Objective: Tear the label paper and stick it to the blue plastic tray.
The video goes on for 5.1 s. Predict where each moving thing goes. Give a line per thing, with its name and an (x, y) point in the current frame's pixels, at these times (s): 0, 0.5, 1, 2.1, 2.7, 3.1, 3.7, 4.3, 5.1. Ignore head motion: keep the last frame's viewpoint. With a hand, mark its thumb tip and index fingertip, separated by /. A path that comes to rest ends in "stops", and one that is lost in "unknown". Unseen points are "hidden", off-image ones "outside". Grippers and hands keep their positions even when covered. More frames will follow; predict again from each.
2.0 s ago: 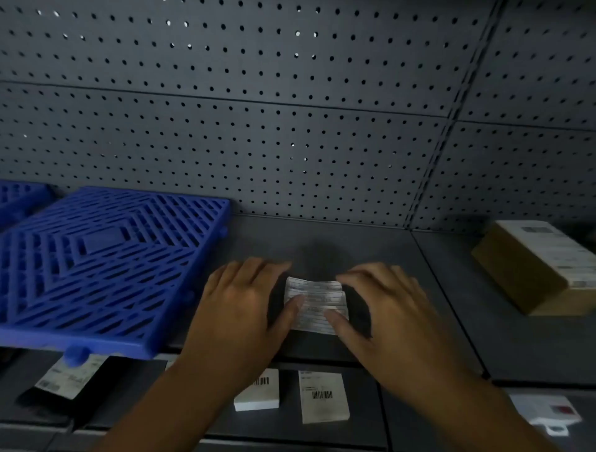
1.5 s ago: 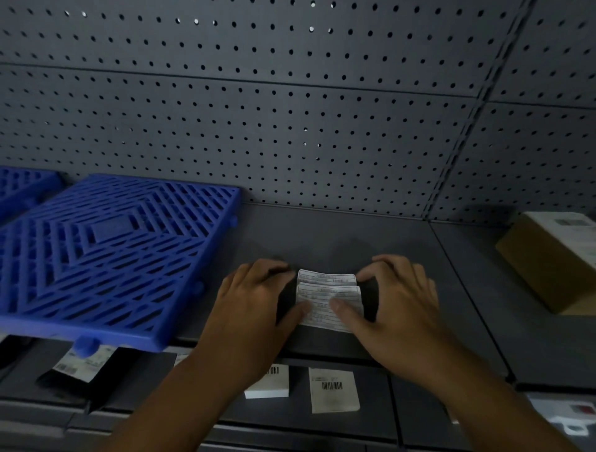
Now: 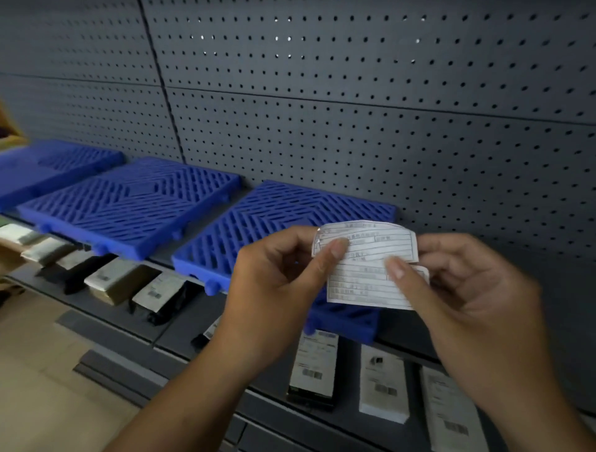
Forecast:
white paper label: (372, 285) (311, 284) (312, 285) hidden hidden hidden hidden hidden (207, 250)
white paper label: (365, 242) (259, 216) (239, 220) (79, 179) (76, 207) stops
white paper label: (365, 242) (242, 211) (220, 215) outside outside outside outside outside outside
left hand: (334, 250)/(341, 253) (231, 217)/(238, 217) (214, 221)/(214, 227) outside outside outside outside outside unknown
right hand: (394, 271)/(405, 258) (304, 263)/(301, 265) (305, 271)/(309, 271) (73, 182)/(77, 182) (78, 194)/(84, 192) outside outside outside outside

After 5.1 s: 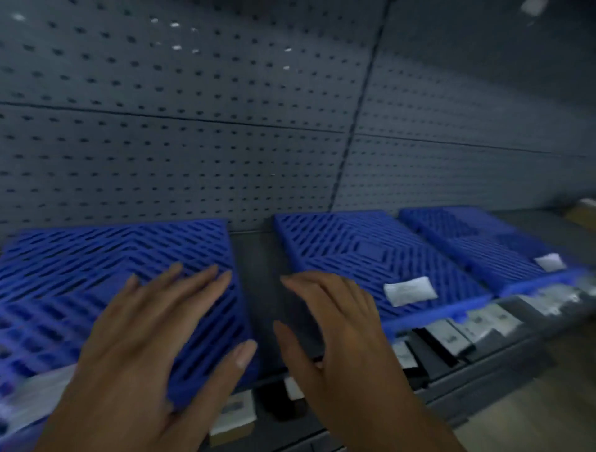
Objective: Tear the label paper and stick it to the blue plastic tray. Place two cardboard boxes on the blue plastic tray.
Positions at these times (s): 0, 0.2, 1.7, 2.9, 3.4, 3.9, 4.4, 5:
cardboard box with white shipping label: (584, 214) (584, 214) (584, 214) (589, 218) outside outside outside outside
right hand: (287, 323)/(287, 282) (436, 310)/(430, 271) outside outside outside outside outside outside

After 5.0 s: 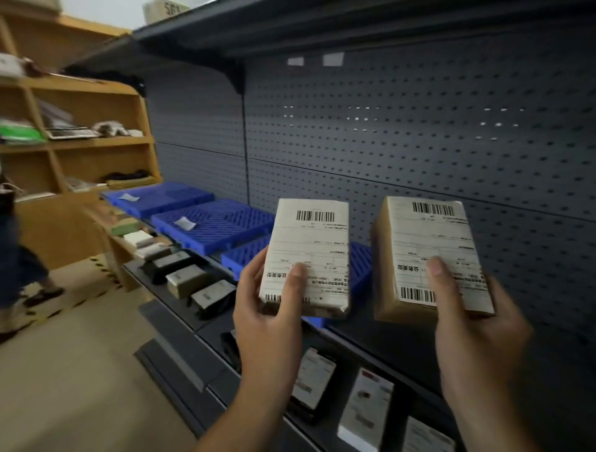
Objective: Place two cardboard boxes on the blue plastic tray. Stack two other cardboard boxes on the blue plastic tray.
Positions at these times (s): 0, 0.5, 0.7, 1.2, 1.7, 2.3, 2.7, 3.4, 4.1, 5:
cardboard box with white shipping label: (307, 258) (228, 208) (215, 195) (172, 167) (149, 158) (139, 163) (144, 173) (139, 171) (120, 158) hidden
cardboard box with white shipping label: (430, 260) (293, 206) (272, 191) (209, 168) (182, 159) (144, 162) (149, 174) (149, 174) (130, 161) hidden
left hand: (293, 267)/(277, 248) (215, 213)/(211, 205) (205, 200)/(201, 194) (161, 168)/(161, 163) (140, 158)/(145, 157) (133, 158)/(140, 163) (137, 164)/(148, 175) (128, 160)/(144, 178) (123, 162)/(135, 162) (231, 264)/(269, 263)
right hand: (439, 264)/(440, 254) (303, 208)/(313, 206) (281, 190)/(289, 190) (212, 168)/(226, 169) (187, 155)/(198, 158) (151, 163)/(161, 171) (159, 174)/(166, 180) (155, 169)/(170, 177) (136, 183)/(147, 178) (250, 296)/(273, 299)

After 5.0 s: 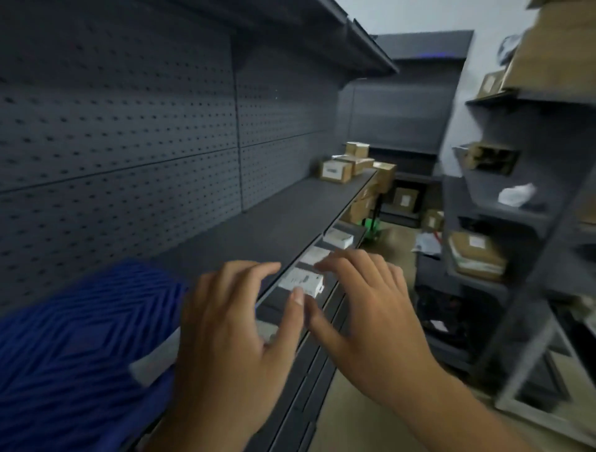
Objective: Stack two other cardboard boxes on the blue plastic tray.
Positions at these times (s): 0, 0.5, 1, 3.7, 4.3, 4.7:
brown box with side barcode label: (336, 171) (336, 171) (336, 171) (338, 158) (342, 165) (339, 186)
cardboard box with white shipping label: (350, 164) (350, 164) (350, 164) (343, 157) (339, 158) (334, 160)
left hand: (305, 287)/(292, 259) (367, 188)/(362, 188) (388, 163)/(380, 164) (354, 148)/(339, 150) (362, 155)/(349, 160) (362, 175)/(354, 180)
right hand: (312, 296)/(320, 270) (372, 216)/(375, 203) (396, 184)/(397, 179) (350, 154)/(347, 153) unknown

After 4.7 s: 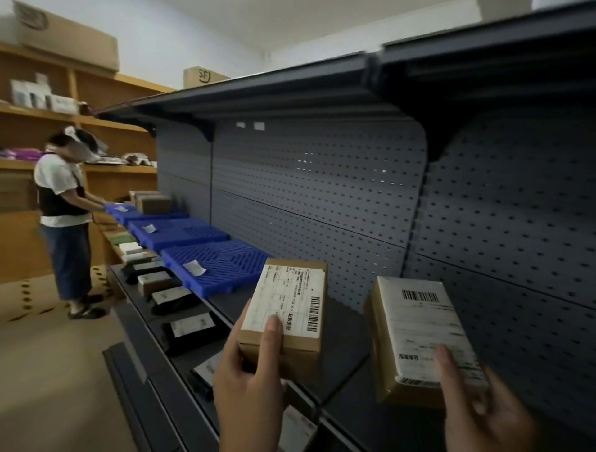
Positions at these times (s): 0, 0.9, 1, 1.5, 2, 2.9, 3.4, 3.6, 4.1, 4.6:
brown box with side barcode label: (285, 315) (130, 228) (120, 223) (85, 198) (111, 173) (145, 182) stops
cardboard box with white shipping label: (422, 339) (200, 228) (185, 223) (137, 196) (146, 180) (153, 189) (155, 189) stops
left hand: (274, 318)/(264, 308) (115, 224)/(112, 222) (107, 220)/(106, 219) (68, 190)/(72, 193) (99, 166)/(103, 170) (130, 170)/(134, 178) (130, 170)/(137, 178) (132, 171)/(137, 181) (124, 174)/(131, 168) (125, 177)/(131, 170)
right hand: (422, 379)/(423, 374) (197, 222)/(201, 225) (182, 216)/(185, 219) (125, 189)/(131, 196) (135, 170)/(141, 177) (141, 175)/(148, 185) (143, 175)/(149, 185) (143, 175)/(151, 185) (143, 174)/(149, 182) (143, 175)/(156, 183)

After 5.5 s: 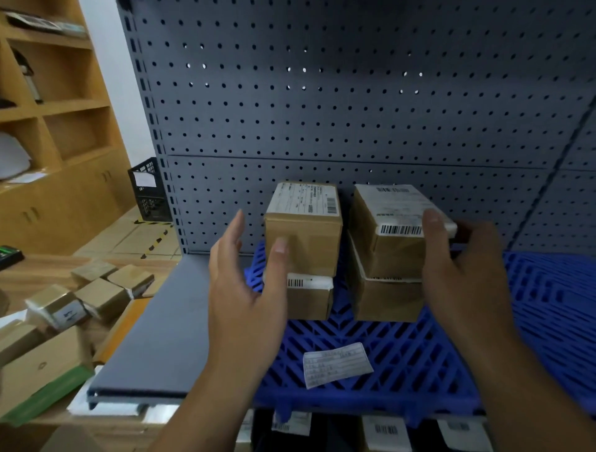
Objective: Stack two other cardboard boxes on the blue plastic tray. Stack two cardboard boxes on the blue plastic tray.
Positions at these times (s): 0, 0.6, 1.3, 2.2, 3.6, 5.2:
small labeled cardboard box: hidden hidden (242, 449) (242, 449) outside (278, 302)
small labeled cardboard box: (386, 434) (386, 434) (386, 434) (386, 434) (404, 451) outside
left hand: (278, 247)/(243, 209) (296, 344)/(257, 291) outside outside outside (295, 243)/(209, 277)
right hand: (439, 215)/(441, 223) (490, 319)/(496, 306) outside outside outside/(411, 451) outside

